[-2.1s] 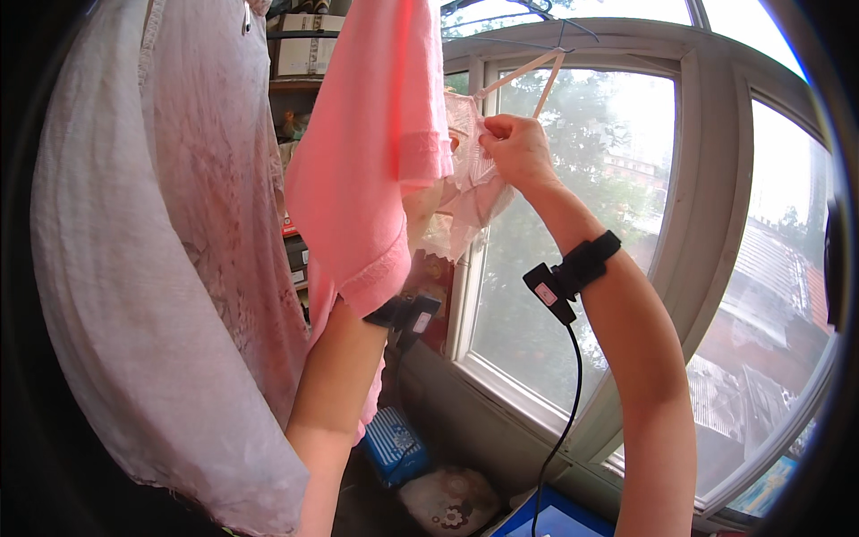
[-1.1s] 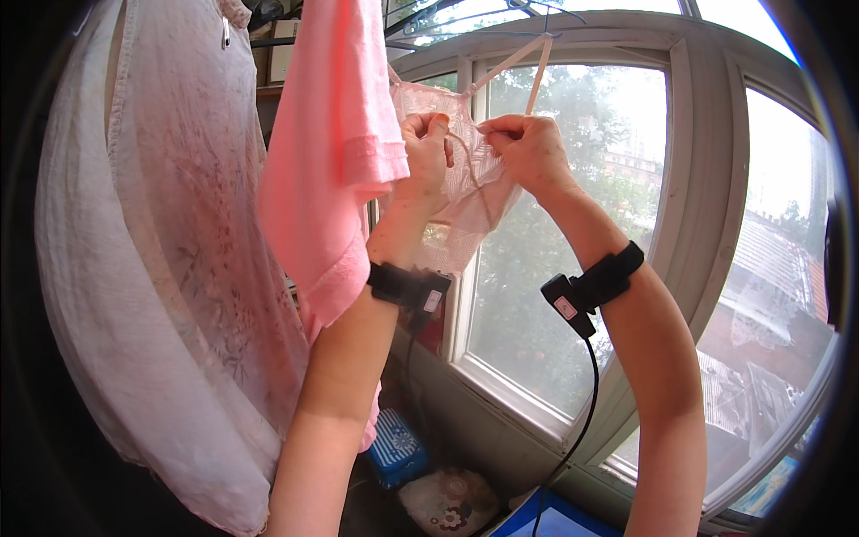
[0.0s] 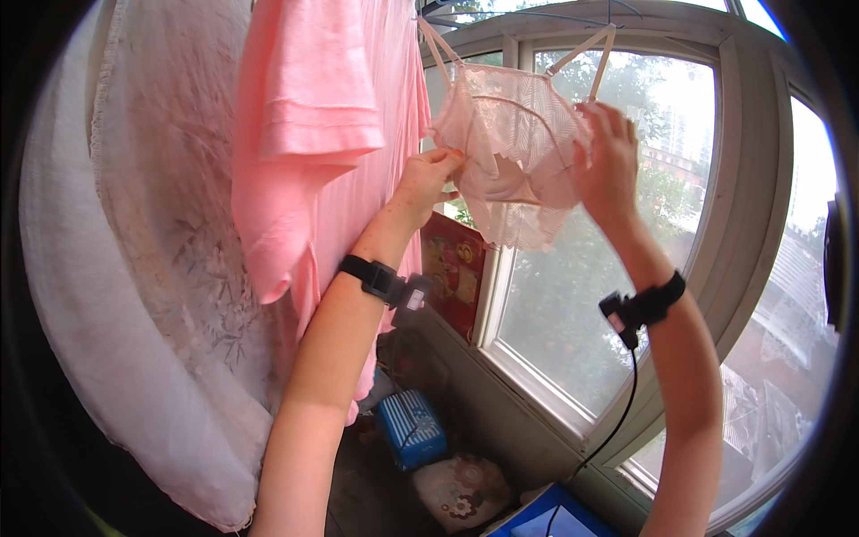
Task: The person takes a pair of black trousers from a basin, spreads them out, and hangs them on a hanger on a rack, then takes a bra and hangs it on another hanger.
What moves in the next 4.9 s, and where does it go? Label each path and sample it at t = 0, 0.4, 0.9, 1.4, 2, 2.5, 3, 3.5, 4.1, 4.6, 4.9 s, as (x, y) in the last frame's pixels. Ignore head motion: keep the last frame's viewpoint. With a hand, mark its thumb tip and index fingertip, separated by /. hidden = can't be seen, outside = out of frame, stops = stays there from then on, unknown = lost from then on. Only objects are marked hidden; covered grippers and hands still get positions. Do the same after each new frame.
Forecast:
pale pink lace bra: (513, 150) (521, 152) (517, 148) (522, 151) (518, 153) (525, 148) (510, 141) (515, 145) (523, 143) stops
left hand: (455, 151)/(462, 162) (462, 156)/(469, 166) (459, 160)/(462, 165) (462, 166)/(463, 173) (465, 179)/(465, 182) (476, 181)/(472, 175) (471, 156)/(471, 145) (453, 142)/(456, 150) (461, 140)/(461, 135) (462, 141)/(463, 139) (437, 128)/(445, 136)
right hand: (582, 142)/(578, 115) (505, 201)/(504, 195) (495, 183)/(490, 188) (517, 259)/(510, 264) (502, 308)/(506, 308) (492, 158)/(491, 164) (500, 160)/(492, 158) (516, 167)/(510, 166) (537, 165)/(520, 158) (536, 164)/(512, 153) (546, 166)/(526, 154)

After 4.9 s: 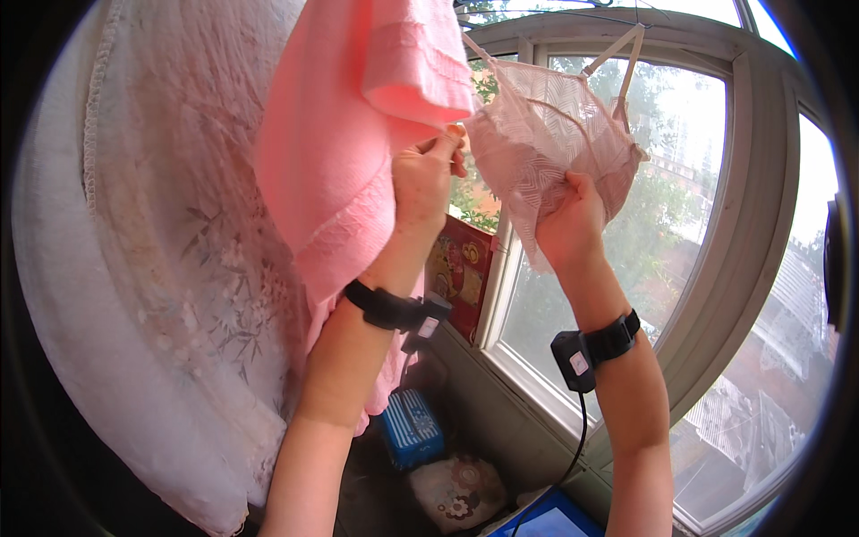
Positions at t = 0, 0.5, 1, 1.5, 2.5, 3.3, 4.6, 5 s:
pale pink lace bra: (552, 150) (556, 153) (555, 156) (555, 151) (574, 156) (567, 158) (551, 163) (515, 162)
left hand: (460, 129)/(467, 138) (452, 109)/(451, 112) (466, 108)/(465, 114) (435, 107)/(437, 112) (500, 121)/(502, 116) (481, 113)/(485, 121) (480, 230)/(479, 233) (475, 251)/(478, 255)
right hand: (566, 173)/(546, 160) (582, 174)/(561, 161) (579, 180)/(558, 168) (591, 181)/(574, 172) (592, 187)/(576, 177) (590, 187)/(575, 178) (560, 201)/(549, 197) (577, 227)/(578, 211)

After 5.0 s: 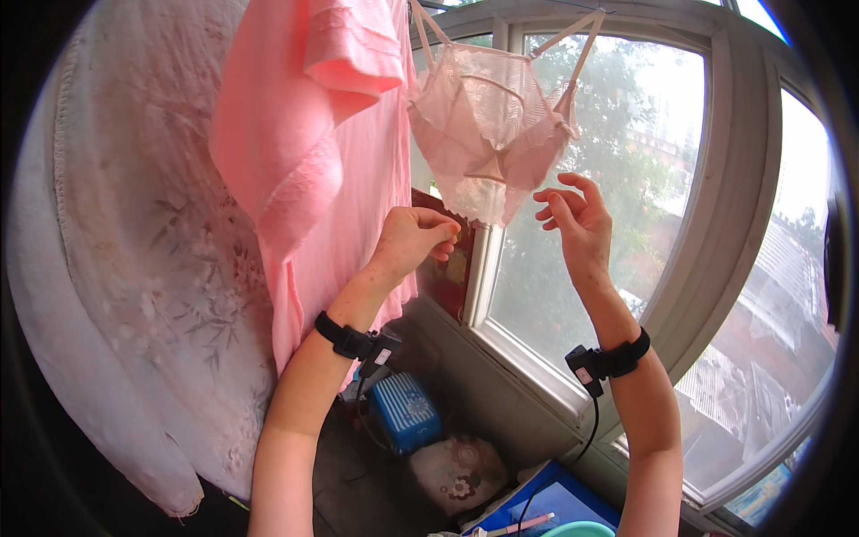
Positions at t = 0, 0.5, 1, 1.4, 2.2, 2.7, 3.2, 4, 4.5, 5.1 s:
pale pink lace bra: (489, 132) (489, 132) (489, 132) (489, 132) (489, 132) (489, 132) (489, 132) (489, 132) (477, 75) (482, 58)
left hand: (453, 224)/(455, 229) (471, 289)/(477, 297) (473, 413)/(493, 416) (441, 470)/(452, 474) (376, 488)/(376, 497) (414, 496)/(415, 482) outside/(468, 536) (558, 223)/(505, 172) (492, 130)/(471, 107) (484, 139)/(482, 102)
right hand: (556, 195)/(557, 179) (549, 297)/(543, 288) (572, 435)/(565, 426) (565, 482)/(559, 473) unknown

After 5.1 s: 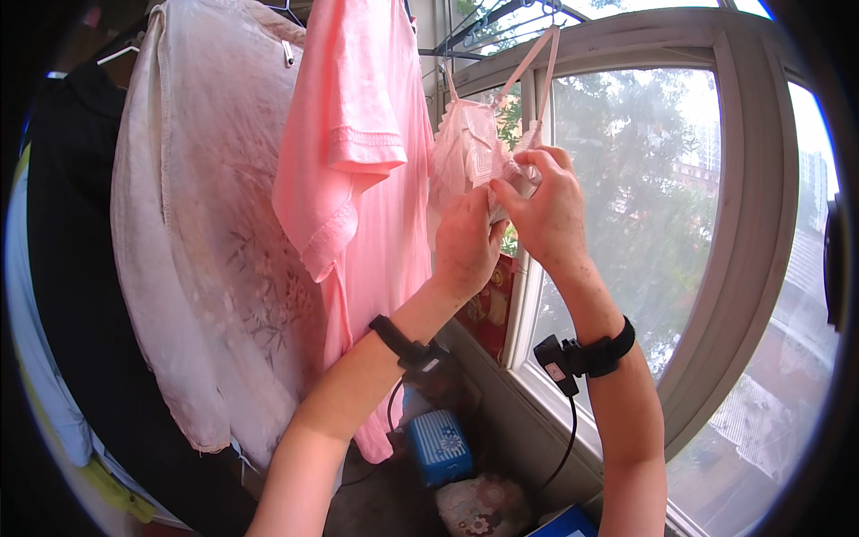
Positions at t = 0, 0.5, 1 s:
pale pink lace bra: (483, 164) (503, 174) (511, 179)
left hand: (499, 221)/(494, 192) (512, 178)/(519, 147) (506, 138)/(503, 140)
right hand: (503, 182)/(525, 158) (537, 182)/(535, 172) (543, 178)/(542, 168)

